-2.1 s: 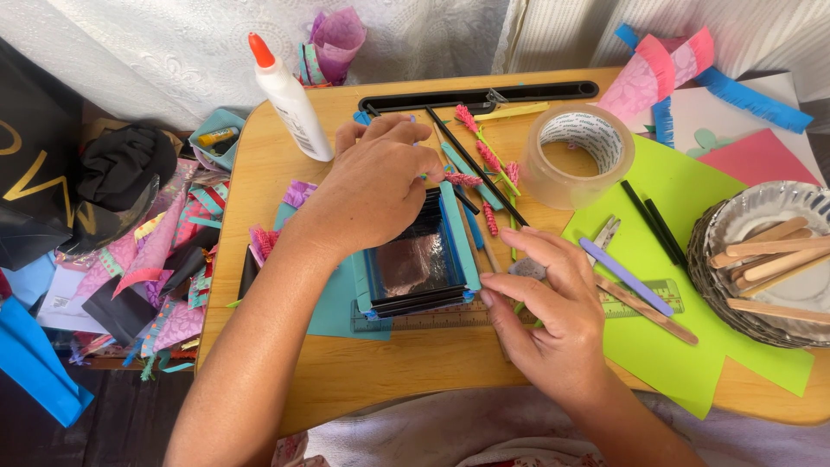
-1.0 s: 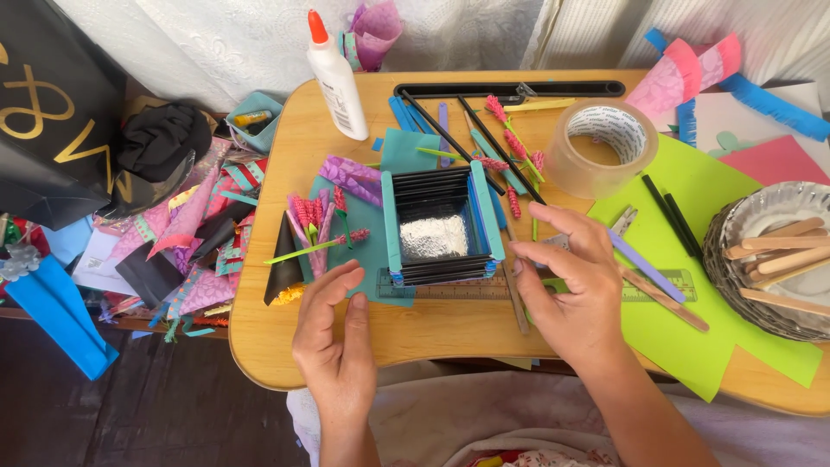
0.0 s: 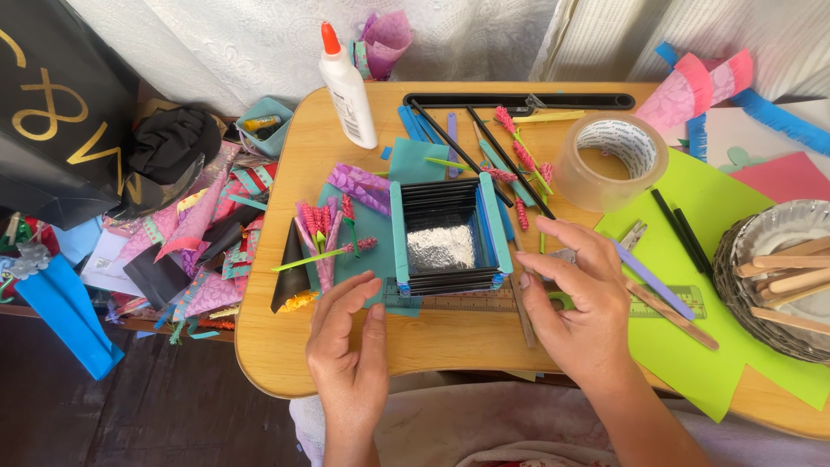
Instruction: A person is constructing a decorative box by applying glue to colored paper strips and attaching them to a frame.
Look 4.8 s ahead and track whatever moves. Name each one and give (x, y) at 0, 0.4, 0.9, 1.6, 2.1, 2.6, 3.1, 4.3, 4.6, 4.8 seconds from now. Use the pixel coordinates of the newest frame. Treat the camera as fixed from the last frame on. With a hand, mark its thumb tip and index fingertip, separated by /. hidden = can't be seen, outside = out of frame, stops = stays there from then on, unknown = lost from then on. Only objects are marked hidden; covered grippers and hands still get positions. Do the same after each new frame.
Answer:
left hand: (374, 307)/(379, 284) (375, 307)/(380, 284) (376, 309)/(376, 281) (358, 242)/(385, 244) (395, 254)/(398, 259) (375, 253)/(397, 261) (381, 241)/(408, 259) (344, 195)/(371, 172) (323, 269)/(340, 242) (356, 317)/(361, 285)
right hand: (529, 269)/(518, 257) (534, 267)/(523, 255) (540, 260)/(531, 245) (449, 286)/(439, 276) (449, 275)/(443, 271) (452, 275)/(443, 271) (452, 273)/(443, 271) (531, 281)/(530, 248) (542, 285)/(543, 248) (536, 293)/(536, 253)

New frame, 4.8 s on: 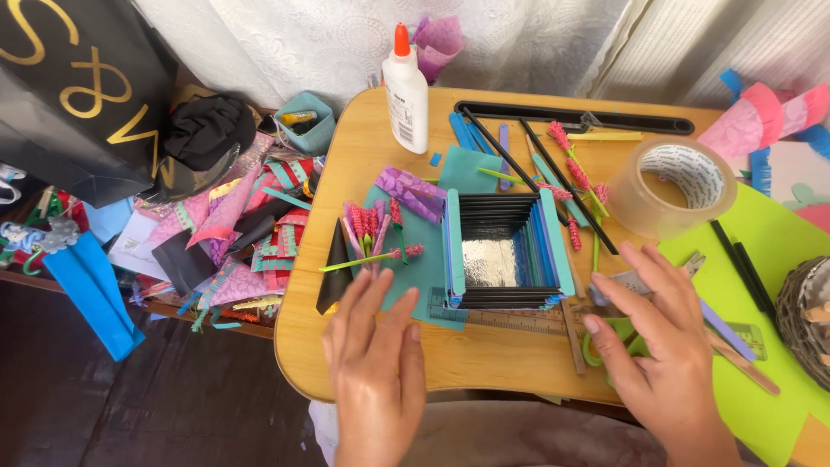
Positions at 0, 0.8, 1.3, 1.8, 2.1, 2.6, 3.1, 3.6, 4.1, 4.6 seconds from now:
left hand: (410, 327)/(417, 294) (430, 336)/(431, 314) (442, 340)/(432, 317) (452, 343)/(442, 314) (450, 343)/(438, 313) (445, 341)/(429, 309) (437, 352)/(424, 325) (428, 366)/(424, 354) (453, 392)/(444, 373) (459, 398)/(450, 377)
right hand: (594, 318)/(600, 277) (580, 336)/(579, 297) (562, 347)/(558, 310) (549, 359)/(554, 314) (549, 362)/(550, 319) (548, 372)/(541, 324) (631, 246)/(594, 201) (584, 176)/(544, 170) (512, 158)/(491, 173) (485, 135)/(470, 167)

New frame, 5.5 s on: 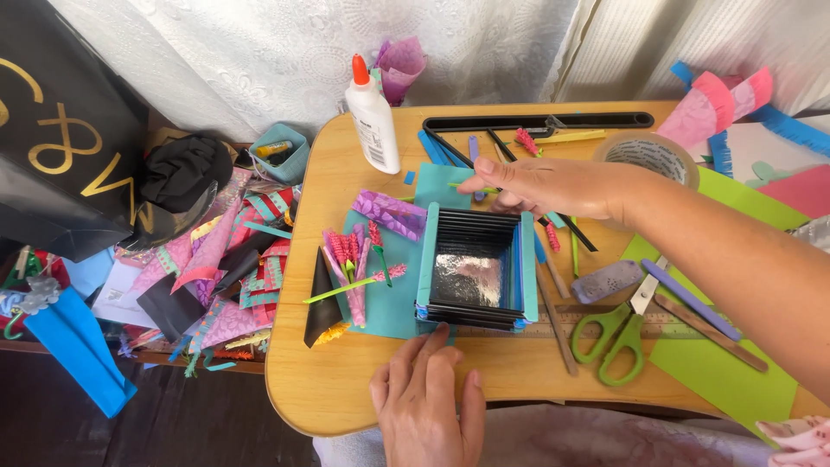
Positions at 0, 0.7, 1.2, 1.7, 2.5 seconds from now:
left hand: (473, 373)/(460, 365) (429, 359)/(439, 340) (413, 350)/(431, 327) (426, 375)/(443, 347) (411, 360)/(428, 327)
right hand: (482, 157)/(457, 191) (512, 170)/(481, 190) (544, 192)/(505, 201) (562, 214)/(515, 210) (588, 257)/(541, 238)

